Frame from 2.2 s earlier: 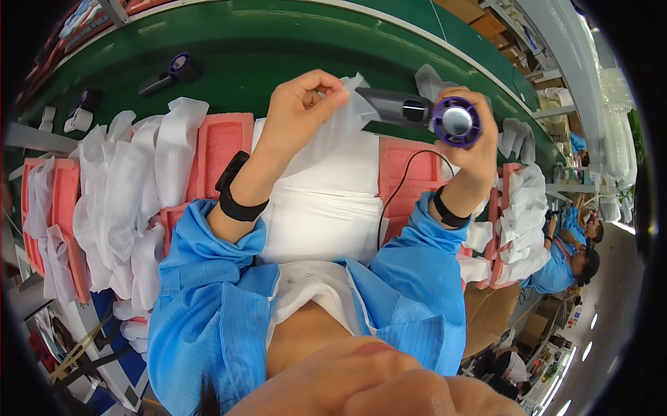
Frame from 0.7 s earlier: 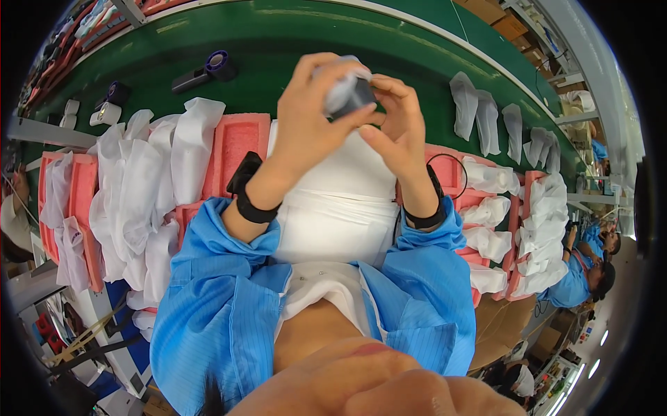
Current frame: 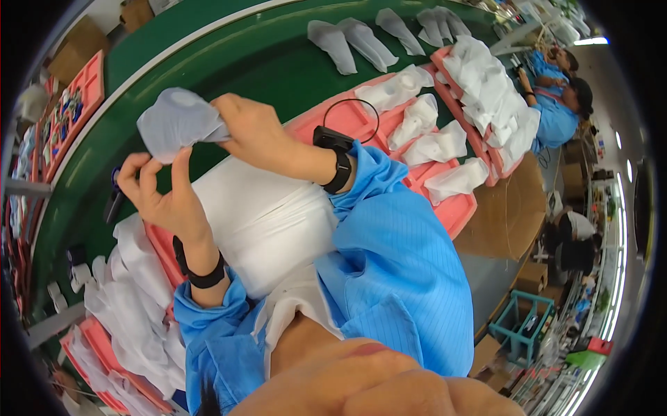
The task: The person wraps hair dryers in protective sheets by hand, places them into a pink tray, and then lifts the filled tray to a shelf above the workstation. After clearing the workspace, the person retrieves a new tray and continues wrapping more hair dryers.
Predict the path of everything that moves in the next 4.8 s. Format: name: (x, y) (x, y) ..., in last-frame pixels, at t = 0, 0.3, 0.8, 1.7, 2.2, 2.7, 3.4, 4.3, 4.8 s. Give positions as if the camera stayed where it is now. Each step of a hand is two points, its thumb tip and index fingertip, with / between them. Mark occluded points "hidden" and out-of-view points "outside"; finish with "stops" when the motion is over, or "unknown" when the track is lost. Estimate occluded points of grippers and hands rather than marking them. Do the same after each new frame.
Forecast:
gray and purple hair dryer: (189, 123) (169, 145) (279, 37) (316, 36) stops
white protective sleeve: (181, 123) (161, 145) (276, 36) (316, 36) stops
gray and purple hair dryer: (115, 194) (115, 194) (115, 194) (114, 181) (303, 114) (242, 168) (302, 230) (286, 146) (248, 95)
white protective sleeve: hidden hidden hidden (248, 180) (270, 153) (217, 134) (288, 162) (295, 128) (237, 84)
left hand: (186, 152)/(171, 158) (144, 162)/(145, 166) (222, 174)/(204, 171) (259, 187)/(254, 185) (218, 189)/(215, 186) (158, 225)/(162, 223) (263, 308)/(271, 323) (260, 330)/(209, 317) (211, 143)/(206, 144)
right hand: (214, 140)/(214, 115) (204, 168)/(205, 136) (258, 96)/(258, 74) (124, 199)/(93, 169) (321, 149)/(302, 86) (238, 206)/(186, 184) (274, 277)/(242, 258) (294, 258)/(291, 222) (292, 191)/(306, 156)

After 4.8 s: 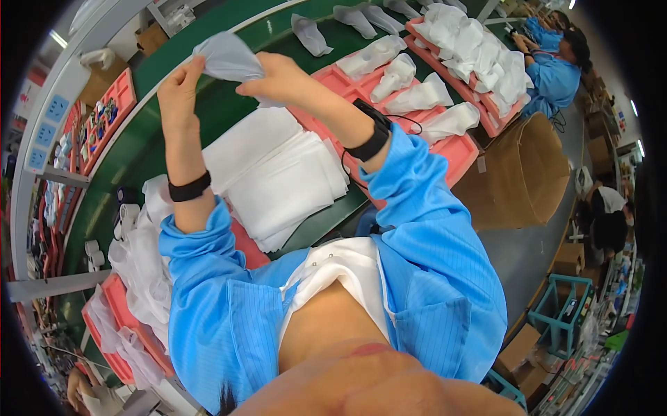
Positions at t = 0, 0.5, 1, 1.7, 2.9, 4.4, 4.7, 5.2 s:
gray and purple hair dryer: (233, 59) (254, 59) (280, 43) (316, 24) stops
white protective sleeve: (228, 57) (251, 59) (277, 43) (316, 24) stops
pink tray of wrapped hair dryers: (469, 60) (469, 60) (469, 60) (467, 56) (482, 55) (205, 44) (195, 64) (195, 69)
left hand: (198, 59)/(199, 67) (219, 59)/(212, 63) (402, 6)/(392, 5) (428, 15)/(425, 27) (448, 19)/(450, 19) (123, 74)/(124, 64) (131, 101)/(129, 94) (149, 124)/(147, 121)
right hand: (245, 86)/(257, 71) (270, 69)/(274, 52) (544, 31)/(540, 27) (511, 92)/(504, 92) (534, 88)/(531, 84) outside/(264, 2) (239, 21)/(239, 27) (258, 30)/(266, 37)

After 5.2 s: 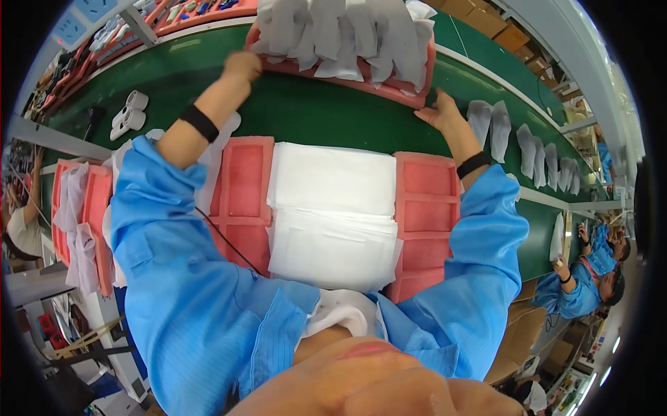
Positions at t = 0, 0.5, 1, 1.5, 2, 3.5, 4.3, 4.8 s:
pink tray of wrapped hair dryers: (342, 47) (331, 33) (350, 13) (341, 8) stops
hair dryer in white sleeve: (558, 238) (558, 238) (558, 238) (545, 234) (536, 230) (469, 72) outside outside
left hand: (259, 66)/(258, 59) (289, 48)/(287, 44) (306, 25)/(304, 32) (323, 31)/(320, 30) (363, 123)/(375, 88) (343, 167)/(352, 168) (337, 153)/(333, 145) (342, 163)/(337, 157)
right hand: (434, 84)/(431, 93) (412, 73)/(411, 70) (407, 46)/(412, 54) (502, 106)/(507, 106) (525, 243)/(540, 238) (509, 77)/(509, 79) outside outside/(397, 3)

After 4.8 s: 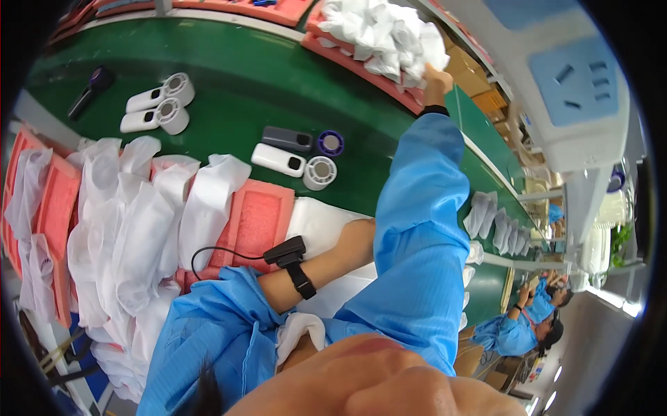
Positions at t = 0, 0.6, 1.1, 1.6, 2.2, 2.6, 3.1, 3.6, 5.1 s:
hair dryer in white sleeve: (431, 50) (439, 77) (439, 77) hidden hidden hidden hidden hidden hidden
white hair dryer: (296, 165) (296, 165) (350, 221) (434, 340) (449, 335) (433, 326) (431, 329) (433, 336) (460, 341)
pink foam compartment tray: hidden hidden hidden hidden (366, 291) (366, 291) (371, 289) (411, 365) (480, 299)
left hand: (392, 248)/(384, 239) (374, 243)/(380, 241) (382, 282)/(387, 268) (417, 311)/(437, 303) (436, 348)/(440, 339) (432, 342)/(436, 335) (428, 336)/(429, 327) (435, 346)/(437, 339) (441, 316)/(453, 295)
right hand: (438, 69)/(446, 79) (381, 143)/(382, 123) (363, 218)/(368, 195) (424, 346)/(445, 332) (388, 365)/(386, 363) (361, 317)/(355, 318) (363, 301)/(358, 303) (390, 393)/(394, 395) (450, 318)/(469, 290)

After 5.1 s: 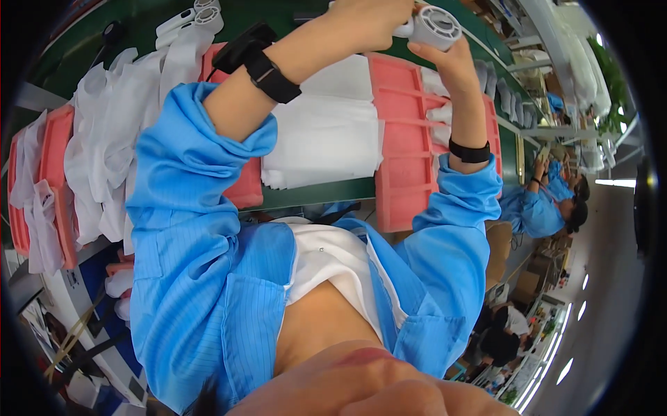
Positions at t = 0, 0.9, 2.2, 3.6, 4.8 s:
white hair dryer: (419, 27) (430, 20) (402, 2) outside (440, 51)
white protective sleeve: hidden (366, 37) outside outside (439, 50)
left hand: (397, 36)/(393, 9) (373, 39)/(367, 41) (399, 31)/(409, 29) outside (402, 25)/(390, 28)
right hand: (412, 41)/(417, 15) (438, 35)/(439, 23) (379, 32)/outside (412, 20)/(419, 9) (436, 74)/(428, 73)

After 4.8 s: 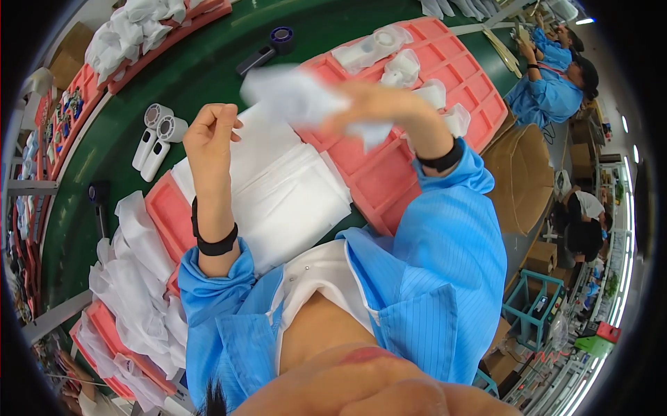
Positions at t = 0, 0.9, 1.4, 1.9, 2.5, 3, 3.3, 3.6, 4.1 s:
white hair dryer: (300, 99) (408, 50) stops
white protective sleeve: (297, 99) (408, 50) stops
gray and purple hair dryer: (267, 50) (267, 49) (232, 72) (173, 146) (117, 156) (109, 140) (98, 148) (181, 61) (201, 53)
white protective sleeve: hidden (211, 142) (112, 176) (73, 208) (56, 217) (46, 193) (54, 191) (173, 68) (202, 55)
white hair dryer: (163, 146) (163, 146) (163, 146) (163, 146) (163, 146) (163, 146) (163, 146) (163, 146) (164, 131)
left hand: (236, 107)/(233, 115) (267, 133)/(259, 132) (204, 128)/(199, 131) (174, 129)/(182, 125) (197, 130)/(171, 108) (163, 138)/(132, 131) (154, 142)/(143, 148) (190, 129)/(181, 130) (266, 141)/(256, 137)
right hand: (330, 112)/(324, 109) (280, 42)/(278, 23) (261, 65)/(251, 28) (226, 132)/(186, 101) (192, 130)/(180, 82) (198, 121)/(181, 95) (195, 124)/(186, 98) (234, 59)/(241, 47) (212, 107)/(204, 84)

